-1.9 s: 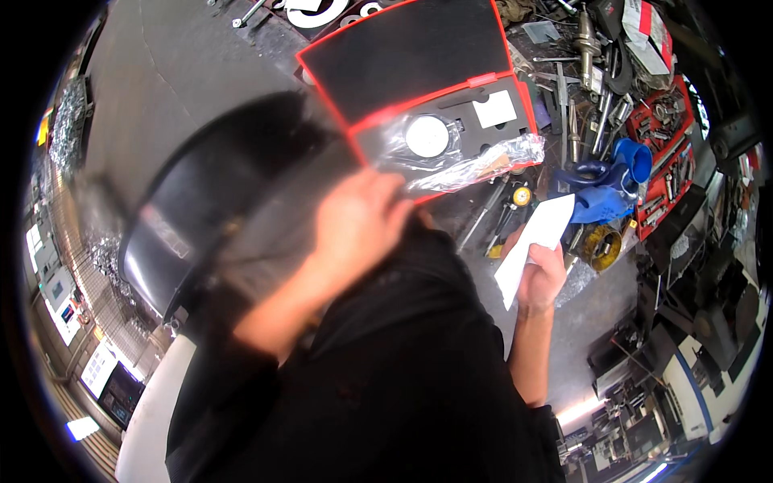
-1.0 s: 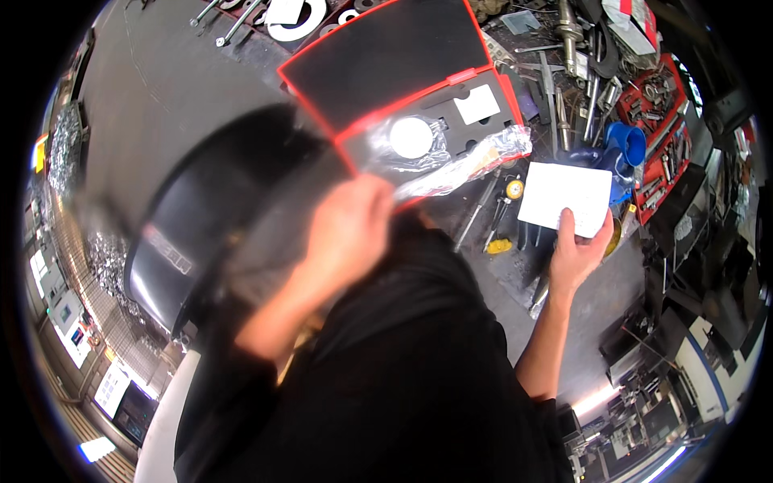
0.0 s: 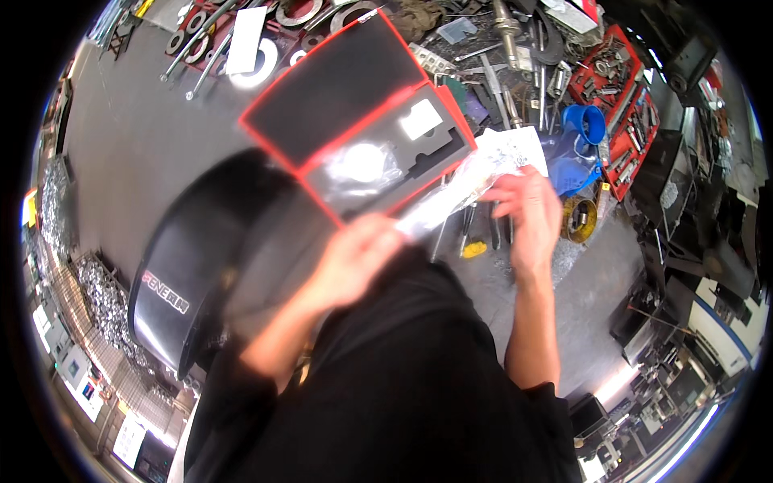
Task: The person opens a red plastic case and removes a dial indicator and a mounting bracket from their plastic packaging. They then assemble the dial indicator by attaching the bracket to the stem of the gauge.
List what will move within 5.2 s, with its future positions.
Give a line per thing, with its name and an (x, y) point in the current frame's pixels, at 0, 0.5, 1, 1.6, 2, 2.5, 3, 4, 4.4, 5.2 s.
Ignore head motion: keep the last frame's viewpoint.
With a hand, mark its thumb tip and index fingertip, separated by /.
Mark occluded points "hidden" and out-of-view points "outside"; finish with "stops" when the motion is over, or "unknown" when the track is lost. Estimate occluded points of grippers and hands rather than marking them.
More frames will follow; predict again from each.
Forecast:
long clear plastic bag: (452, 198) (467, 200) (468, 221) (460, 225) (474, 220) (461, 212) (473, 225) (489, 205) (509, 219) (479, 253)
metal gauge stem with dark grip: (452, 199) (465, 200) (465, 220) (458, 221) (475, 217) (456, 204) (468, 212) (479, 196) (504, 201) (490, 238)
left hand: (396, 235)/(401, 233) (432, 224)/(435, 238) (430, 237)/(435, 255) (413, 229)/(424, 247) (413, 221)/(417, 241) (410, 215)/(412, 235) (417, 222)/(414, 252) (446, 215)/(440, 201) (482, 206)/(473, 203) (464, 240)/(465, 250)
right hand: (524, 171)/(521, 163) (500, 189)/(484, 190) (518, 190)/(513, 170) (508, 193)/(507, 172) (537, 178)/(527, 169) (512, 176)/(503, 179) (517, 188)/(507, 194) (524, 201)/(513, 198) (540, 216)/(539, 211) (494, 238)/(498, 244)

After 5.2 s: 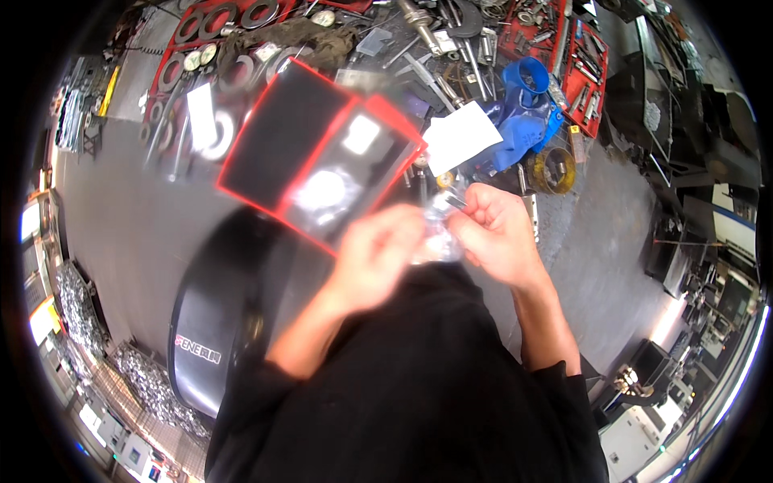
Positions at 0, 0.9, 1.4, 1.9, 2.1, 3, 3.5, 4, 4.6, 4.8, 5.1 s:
long clear plastic bag: (440, 232) (486, 269) (496, 308) (511, 294) (516, 295) (513, 315) (514, 295) (514, 296) (493, 269) (484, 277) (478, 292)
metal gauge stem with dark grip: (444, 215) (486, 261) (496, 298) (513, 287) (516, 288) (514, 304) (513, 291) (518, 279) (490, 256) (470, 265) (460, 285)
left hand: (417, 224)/(427, 234) (474, 246)/(469, 247) (490, 299)/(488, 293) (498, 280)/(504, 267) (497, 275)/(504, 270) (499, 252)/(499, 258) (499, 197)/(491, 191) (510, 262)/(508, 257) (461, 220)/(466, 226) (466, 254)/(466, 248) (460, 277)/(458, 272)
right hand: (450, 214)/(456, 218) (510, 253)/(503, 248) (510, 273)/(503, 274) (534, 295)/(525, 278) (539, 297)/(520, 291) (532, 363)/(514, 367) (527, 341)/(527, 347) (550, 273)/(555, 279) (522, 284)/(522, 271) (522, 270)/(540, 250) (490, 286)/(499, 278)

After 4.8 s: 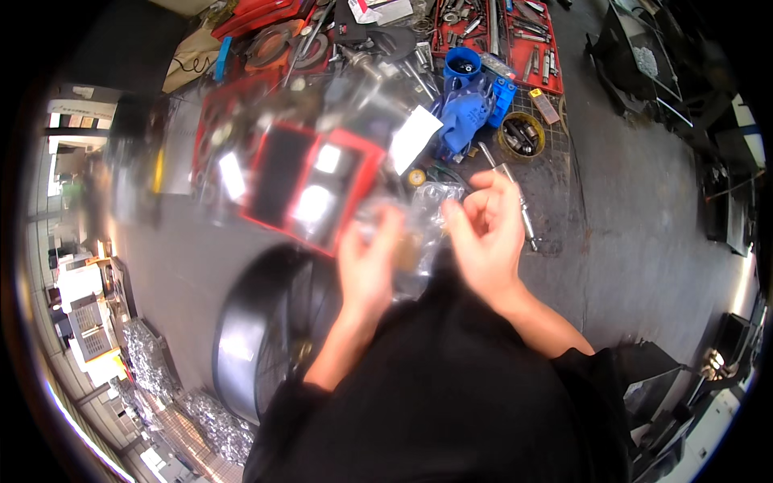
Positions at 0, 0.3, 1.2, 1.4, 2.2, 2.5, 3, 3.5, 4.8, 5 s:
long clear plastic bag: (418, 233) (403, 242) (395, 256) (405, 258) (419, 214) (422, 204) (437, 227) (439, 231) (451, 219) (451, 232)
metal gauge stem with dark grip: (399, 223) (383, 237) (379, 275) (386, 273) (415, 209) (422, 208) (434, 219) (438, 226) (451, 219) (451, 232)
left hand: (387, 212)/(391, 210) (378, 229)/(379, 227) (398, 284)/(391, 269) (404, 279)/(401, 270) (412, 228)/(399, 215) (422, 228)/(432, 211) (427, 231)/(429, 226) (429, 237)/(431, 237) (432, 228)/(439, 228) (428, 232)/(443, 241)
right hand: (440, 213)/(458, 191) (414, 235)/(420, 226) (418, 264)/(420, 254) (417, 256)/(417, 246) (427, 242)/(419, 232) (420, 247)/(420, 234) (443, 239)/(440, 216) (449, 234)/(453, 228) (456, 214)/(455, 208) (469, 210)/(462, 212)

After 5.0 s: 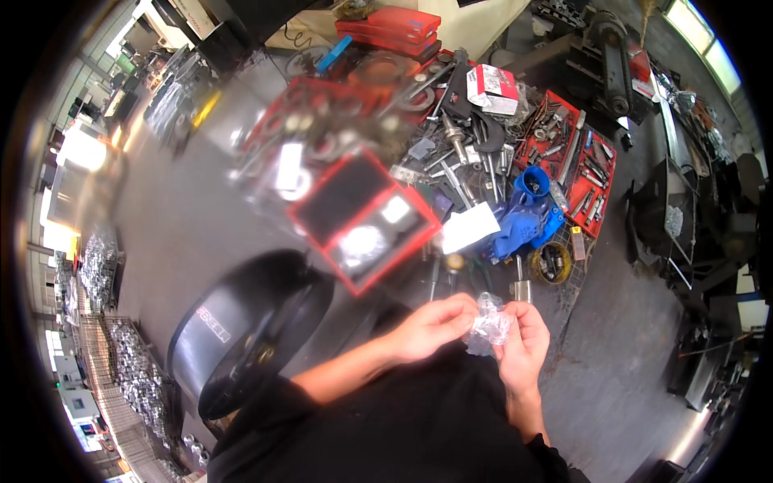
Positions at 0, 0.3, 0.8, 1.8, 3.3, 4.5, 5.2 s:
long clear plastic bag: (487, 325) (479, 348) (465, 376) (485, 305) (475, 311) (465, 310) (452, 327)
metal gauge stem with dark grip: (487, 325) (479, 346) (464, 375) (488, 297) (480, 293) (468, 292) (459, 304)
left hand: (471, 318)/(476, 329) (464, 321)/(470, 340) (454, 334)/(434, 371) (482, 268)/(488, 275) (477, 291)/(474, 282) (455, 323)/(458, 305) (438, 316)/(431, 312)
right hand: (507, 314)/(501, 313) (500, 328)/(494, 332) (492, 356)/(478, 371) (503, 299)/(510, 287) (497, 284)/(490, 276) (481, 286)/(478, 272) (466, 252)/(459, 276)

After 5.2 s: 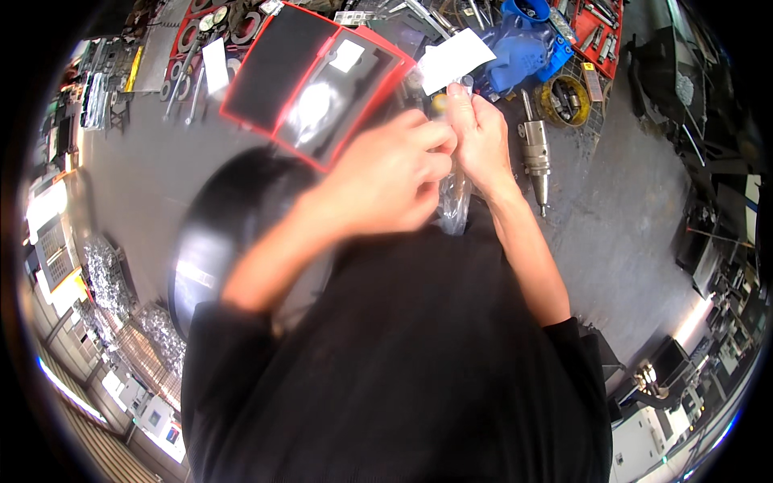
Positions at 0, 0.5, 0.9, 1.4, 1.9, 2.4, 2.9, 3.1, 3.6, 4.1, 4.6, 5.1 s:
long clear plastic bag: (455, 191) (455, 170) (459, 166) (477, 140) (480, 161) (483, 163) (484, 173) (495, 172) (507, 132) (527, 113) (538, 106) (520, 101)
metal gauge stem with dark grip: (459, 157) (467, 143) (472, 134) (488, 132) (489, 144) (495, 143) (509, 138) (519, 140) (503, 96) (468, 83) (458, 84) (477, 124)
left hand: (432, 180)/(421, 177) (437, 175)/(431, 161) (461, 218)/(480, 150) (474, 219)/(483, 159) (478, 120)/(474, 102) (504, 127)/(485, 116) (519, 136)/(505, 112) (528, 142)/(510, 123) (504, 87)/(503, 88) (378, 22)/(399, 25) (360, 24)/(387, 17) (447, 77)/(470, 59)
right hand: (454, 86)/(451, 120) (472, 84)/(465, 114) (482, 84)/(461, 102) (504, 112)/(514, 67) (529, 93)/(506, 82) (527, 83)/(523, 80) (530, 80)/(530, 78) (546, 90)/(539, 92) (556, 115)/(542, 124) (571, 147)/(559, 149) (547, 132)/(562, 111) (497, 163)/(489, 149)

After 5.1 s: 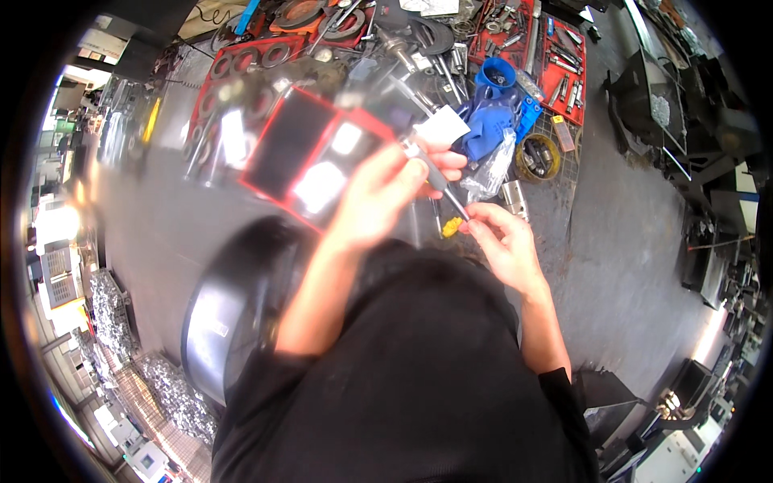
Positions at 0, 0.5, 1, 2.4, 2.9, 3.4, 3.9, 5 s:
metal gauge stem with dark grip: (447, 193) (455, 195) (456, 202) (442, 180) (380, 151) (368, 147) stops
left hand: (418, 159)/(438, 140) (449, 204)/(470, 191) (442, 208)/(452, 212) (423, 181)/(433, 195) (324, 187)/(310, 174) (319, 190)/(311, 184) (297, 181)/(298, 183) (300, 170)/(313, 166)
right hand: (472, 224)/(465, 212) (489, 214)/(485, 183) (465, 217)/(462, 188) (458, 160)/(448, 201) (385, 161)/(389, 155) (358, 172)/(362, 158) (345, 177)/(347, 171) (352, 168)/(354, 165)

